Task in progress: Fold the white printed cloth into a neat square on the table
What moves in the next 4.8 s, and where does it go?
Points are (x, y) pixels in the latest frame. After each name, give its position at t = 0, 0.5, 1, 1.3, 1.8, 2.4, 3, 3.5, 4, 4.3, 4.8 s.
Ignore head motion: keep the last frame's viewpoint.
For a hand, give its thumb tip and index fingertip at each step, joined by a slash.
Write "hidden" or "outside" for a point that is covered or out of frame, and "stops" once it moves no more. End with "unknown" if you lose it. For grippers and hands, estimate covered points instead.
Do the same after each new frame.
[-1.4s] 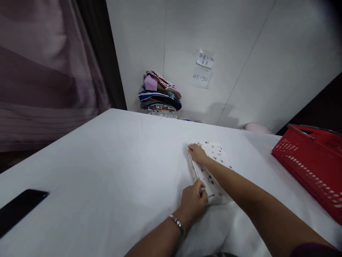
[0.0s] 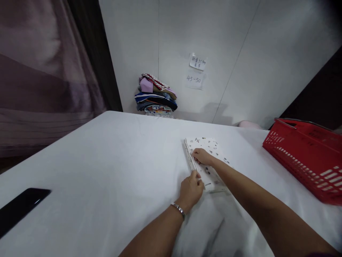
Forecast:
left hand: (198, 182)/(200, 178) (200, 179)/(197, 172) (200, 180)/(199, 180) (200, 181)/(200, 181) (199, 181)/(200, 181) (198, 182)/(199, 180) (196, 181)/(198, 180) (198, 180)/(199, 179) (197, 186)/(206, 175) (199, 194)/(210, 182) (200, 187)/(209, 181)
right hand: (192, 155)/(195, 157) (190, 154)/(193, 156) (190, 152)/(191, 154) (188, 144)/(189, 146) (187, 144)/(187, 146) (195, 151)/(190, 148) (196, 165)/(190, 161) (235, 189)/(231, 176) (240, 190)/(237, 176) (240, 186)/(237, 174) (246, 185)/(240, 176)

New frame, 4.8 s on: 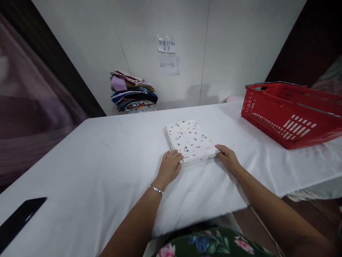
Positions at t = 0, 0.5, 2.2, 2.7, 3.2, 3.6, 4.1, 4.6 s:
white printed cloth: (189, 140) (191, 144) (180, 148) (174, 145) (176, 144) (175, 144) (177, 144) (178, 145)
right hand: (219, 153)/(214, 147) (222, 159)/(217, 152) (166, 129)/(166, 123) (163, 132)/(163, 127) (194, 151)/(191, 147) (190, 155)/(188, 155) (157, 153)/(156, 155) (154, 152)/(155, 156)

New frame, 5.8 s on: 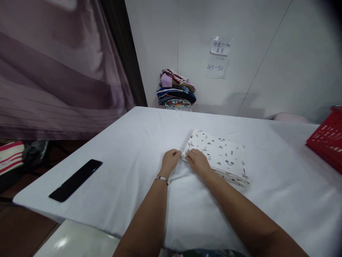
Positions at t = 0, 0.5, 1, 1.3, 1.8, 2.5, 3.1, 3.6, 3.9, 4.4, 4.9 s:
left hand: (180, 152)/(181, 156) (184, 153)/(181, 157) (181, 155)/(181, 156) (182, 154)/(181, 154) (183, 154)/(188, 152) (192, 159)/(195, 156) (197, 160)/(198, 158) (195, 160)/(198, 160) (196, 162)/(197, 160) (196, 161)/(198, 161) (193, 159)/(193, 160)
right hand: (187, 157)/(187, 159) (187, 157)/(187, 159) (189, 159)/(186, 160) (211, 168)/(206, 167) (253, 185)/(245, 180) (242, 175)/(236, 174) (238, 172)/(234, 176) (238, 176)/(234, 178) (237, 178)/(232, 176) (237, 177)/(232, 177) (244, 174)/(241, 173)

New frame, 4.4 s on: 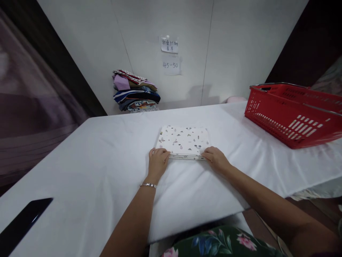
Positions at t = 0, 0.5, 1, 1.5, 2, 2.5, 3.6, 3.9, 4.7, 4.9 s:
white printed cloth: (184, 141) (183, 142) (184, 143) (196, 148) (197, 149) (196, 148) (196, 147) (196, 147) (194, 146) (193, 147)
left hand: (168, 155)/(171, 154) (165, 154)/(166, 155) (157, 152)/(155, 148) (181, 171)/(176, 161) (182, 172)/(174, 159) (181, 171)/(182, 169) (177, 172)/(179, 178) (170, 157)/(172, 155) (181, 151)/(177, 144) (182, 151)/(178, 144)
right hand: (204, 155)/(201, 157) (208, 151)/(207, 152) (205, 151)/(206, 142) (223, 146)/(222, 138) (177, 147)/(173, 138) (165, 150)/(164, 141) (169, 158)/(168, 149) (169, 161)/(167, 150) (201, 173)/(191, 164) (220, 140)/(216, 135)

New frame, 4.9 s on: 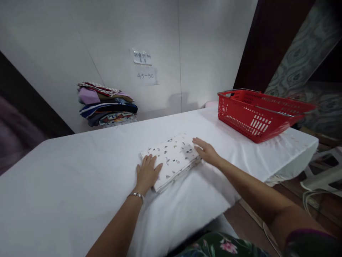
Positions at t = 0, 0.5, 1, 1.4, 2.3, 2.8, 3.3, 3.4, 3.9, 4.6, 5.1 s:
right hand: (195, 147)/(191, 142) (199, 147)/(204, 150) (199, 150)/(205, 152) (203, 150)/(206, 154) (203, 157)/(202, 152) (209, 155)/(206, 155) (206, 154)/(203, 148) (205, 154)/(202, 148) (207, 153)/(204, 152) (197, 160)/(193, 151) (194, 161)/(189, 153)

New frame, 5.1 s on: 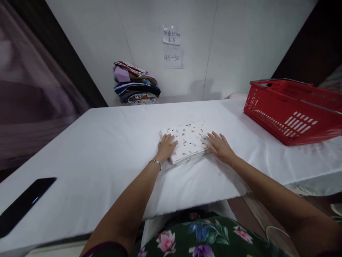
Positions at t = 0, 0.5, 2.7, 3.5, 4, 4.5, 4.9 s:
white printed cloth: (187, 141) (187, 141) (190, 147) (173, 88) (177, 141) (178, 144) (178, 144)
left hand: (176, 142)/(174, 137) (183, 150)/(183, 143) unknown
right hand: (209, 146)/(205, 138) (201, 141)/(198, 133) (195, 128)/(191, 124) (196, 89)/(198, 87) (205, 148)/(196, 146) (194, 143)/(189, 135) (187, 145)/(186, 135)

